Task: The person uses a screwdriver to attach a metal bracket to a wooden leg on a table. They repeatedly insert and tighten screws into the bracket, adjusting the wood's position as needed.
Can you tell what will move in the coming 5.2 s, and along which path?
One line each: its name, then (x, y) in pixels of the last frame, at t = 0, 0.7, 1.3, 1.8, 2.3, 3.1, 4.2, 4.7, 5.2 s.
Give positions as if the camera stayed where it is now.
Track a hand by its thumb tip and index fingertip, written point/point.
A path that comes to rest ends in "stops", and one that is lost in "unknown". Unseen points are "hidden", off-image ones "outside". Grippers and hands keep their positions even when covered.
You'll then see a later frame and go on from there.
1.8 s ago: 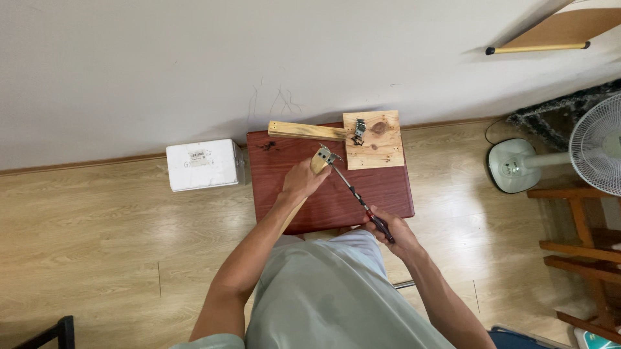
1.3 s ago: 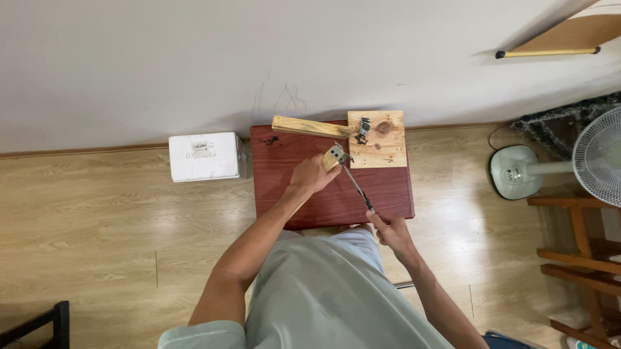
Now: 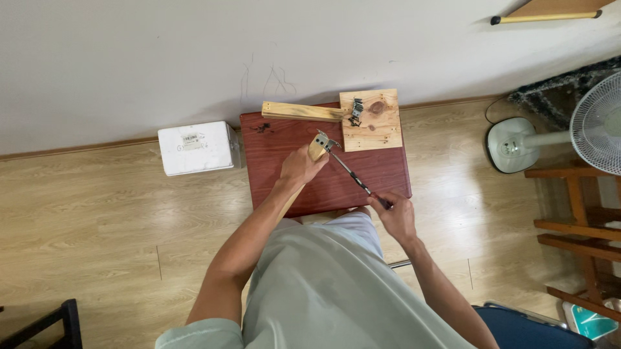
wooden leg with metal bracket: (315, 152) (312, 150) (311, 150) (310, 150) (310, 152) (310, 152) (325, 156) stops
long screwdriver with red and black handle: (359, 182) (358, 183) (356, 182) (354, 181) (353, 183) (353, 183) (365, 160) stops
small metal angle bracket: (333, 144) (330, 142) (329, 142) (328, 143) (328, 145) (329, 145) (343, 150) stops
left hand: (328, 156)/(314, 157) (325, 154)/(313, 154) (323, 155)/(312, 155) (324, 156)/(313, 159) (323, 157)/(313, 159) (324, 157)/(311, 160) (336, 163)/(317, 157) (338, 166)/(320, 157) (338, 168)/(320, 161)
right hand: (371, 199)/(375, 197) (365, 201)/(373, 203) (364, 198)/(371, 199) (361, 199)/(372, 199) (362, 197)/(374, 195) (360, 203)/(371, 200) (341, 159)/(341, 159) stops

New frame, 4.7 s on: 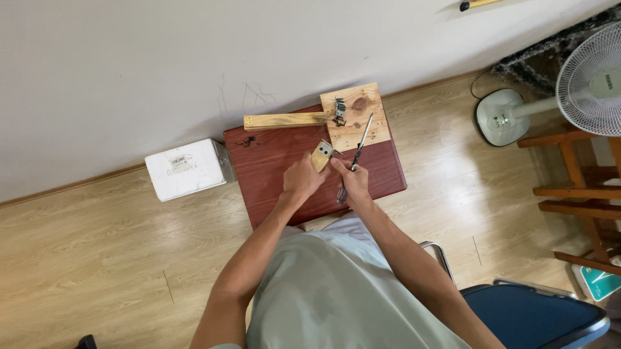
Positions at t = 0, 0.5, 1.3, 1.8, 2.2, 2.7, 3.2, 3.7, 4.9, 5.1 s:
wooden leg with metal bracket: (319, 160) (319, 162) (316, 164) (317, 163) (316, 163) (309, 160) (309, 167) (311, 151) (311, 140) (310, 140)
long screwdriver with red and black handle: (357, 158) (355, 162) (348, 163) (351, 162) (355, 155) (366, 121) (364, 122) (371, 156) (360, 160) (360, 157)
small metal angle bracket: (337, 152) (336, 155) (333, 155) (333, 154) (331, 152) (324, 148) (322, 155) (326, 137) (328, 128) (326, 130)
left hand: (330, 168)/(311, 161) (331, 170)/(312, 165) (329, 169)/(309, 165) (328, 168)/(310, 165) (326, 164)/(309, 166) (323, 161)/(307, 168) (322, 166)/(304, 174) (326, 150)/(309, 158) (324, 139)/(305, 146) (322, 141)/(304, 150)
right hand: (333, 161)/(333, 163) (331, 164)/(334, 163) (334, 162)/(330, 168) (335, 161)/(332, 164) (334, 163)/(337, 163) (352, 129)/(354, 129) (353, 126)/(354, 131) (374, 167)/(372, 162) (369, 170)/(369, 179) (374, 171)/(376, 160)

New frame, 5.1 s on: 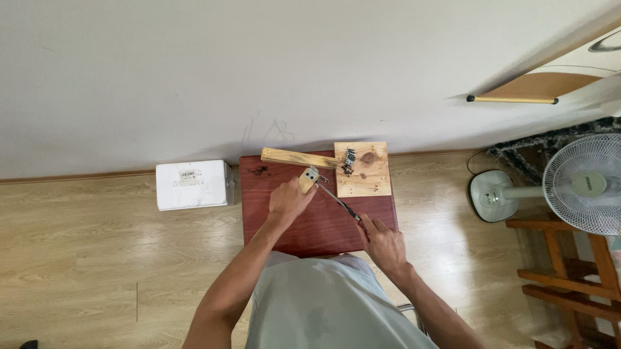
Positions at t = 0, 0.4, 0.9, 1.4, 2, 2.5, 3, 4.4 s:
wooden leg with metal bracket: (306, 184) (303, 186) (305, 186) (306, 184) (308, 181) (308, 183) (310, 184) (327, 196)
long screwdriver with red and black handle: (349, 210) (346, 212) (349, 218) (348, 213) (347, 214) (345, 214) (348, 218) (354, 192)
small metal angle bracket: (322, 178) (321, 180) (322, 181) (323, 179) (325, 176) (326, 177) (327, 179) (343, 192)
left hand: (317, 188)/(298, 192) (316, 188)/(298, 194) (318, 189)/(299, 193) (317, 188)/(299, 191) (318, 186)/(300, 186) (319, 186)/(300, 188) (320, 189)/(303, 192) (336, 201)/(318, 200)
right hand: (360, 226)/(364, 216) (358, 222)/(358, 234) (372, 220)/(353, 235) (359, 229)/(364, 219) (356, 234)/(357, 234) (358, 232)/(359, 234) (356, 231)/(353, 242) (339, 197)/(342, 196)

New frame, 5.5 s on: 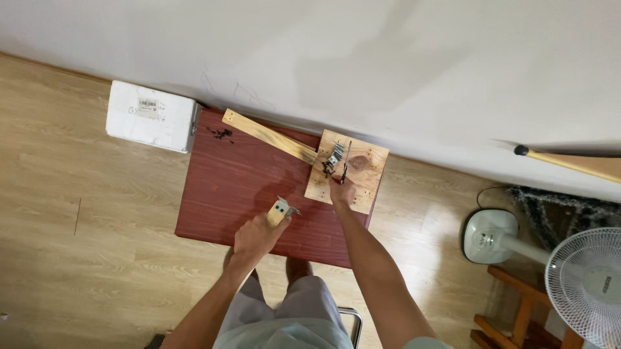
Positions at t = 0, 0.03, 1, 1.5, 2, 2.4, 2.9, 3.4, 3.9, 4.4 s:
wooden leg with metal bracket: (276, 217) (275, 218) (283, 207) (275, 212) (275, 209) (260, 227) (235, 216) (240, 162) (243, 163) (256, 173)
long screwdriver with red and black handle: (344, 173) (343, 173) (350, 172) (351, 160) (348, 176) (318, 219) (311, 232) (302, 225) (297, 229) (296, 234)
small metal angle bracket: (293, 210) (293, 211) (340, 171) (339, 162) hidden hidden hidden hidden hidden hidden
left hand: (289, 221)/(269, 229) (289, 220)/(270, 229) (298, 207)/(281, 219) (289, 213)/(274, 231) (290, 210)/(276, 225) (277, 201)/(272, 197) (256, 179)/(253, 162) (255, 174)/(252, 171) (257, 177)/(250, 171) (266, 187)/(258, 182)
right hand: (331, 178)/(334, 176) (330, 178)/(334, 176) (338, 173)/(342, 171) (344, 163)/(351, 162) (337, 176)/(342, 174) (312, 232)/(312, 215) (311, 269)/(322, 239) (316, 252)/(318, 242) (304, 256)/(316, 241) (308, 256)/(299, 250)

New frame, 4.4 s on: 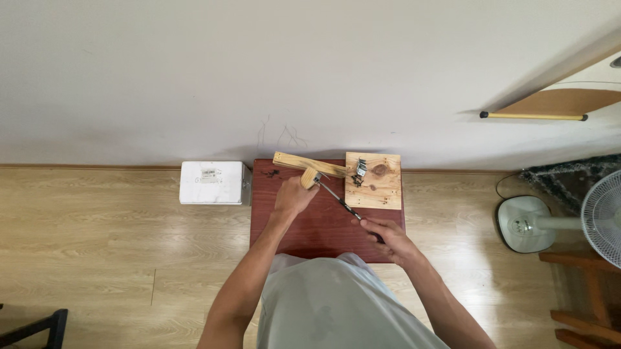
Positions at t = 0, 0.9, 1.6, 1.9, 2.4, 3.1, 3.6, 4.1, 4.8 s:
wooden leg with metal bracket: (308, 179) (315, 183) (318, 186) (316, 184) (318, 186) (318, 185) (321, 184) stops
long screwdriver with red and black handle: (350, 210) (362, 216) (358, 221) (361, 217) (361, 222) (360, 222) (360, 220) (362, 224) (362, 228)
left hand: (318, 187)/(310, 187) (325, 192)/(315, 190) (326, 195)/(316, 195) (326, 193)/(317, 195) (327, 194)/(320, 192) (328, 195)/(318, 194) (328, 195)/(315, 194) (330, 196)/(318, 196) (332, 196)/(324, 193)
right hand: (364, 222)/(355, 225) (382, 222)/(371, 224) (365, 237)/(367, 226) (387, 227)/(373, 224) (370, 230)/(367, 241) (378, 227)/(365, 229) (369, 237)/(371, 222) (373, 233)/(366, 244) (379, 234)/(359, 236)

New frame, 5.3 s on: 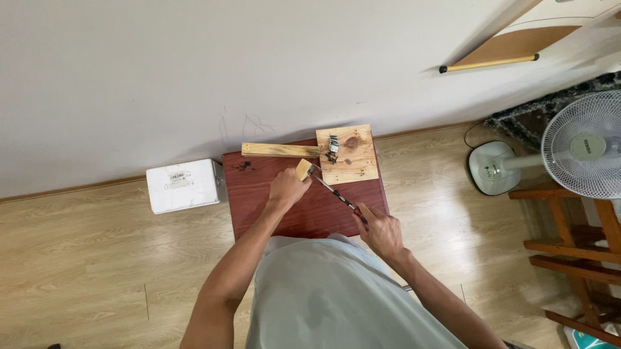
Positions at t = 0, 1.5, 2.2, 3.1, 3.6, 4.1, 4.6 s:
right hand: (355, 218)/(359, 212) (358, 209)/(367, 210) (358, 214)/(368, 213) (362, 208)/(367, 211) (361, 209)/(369, 211) stops

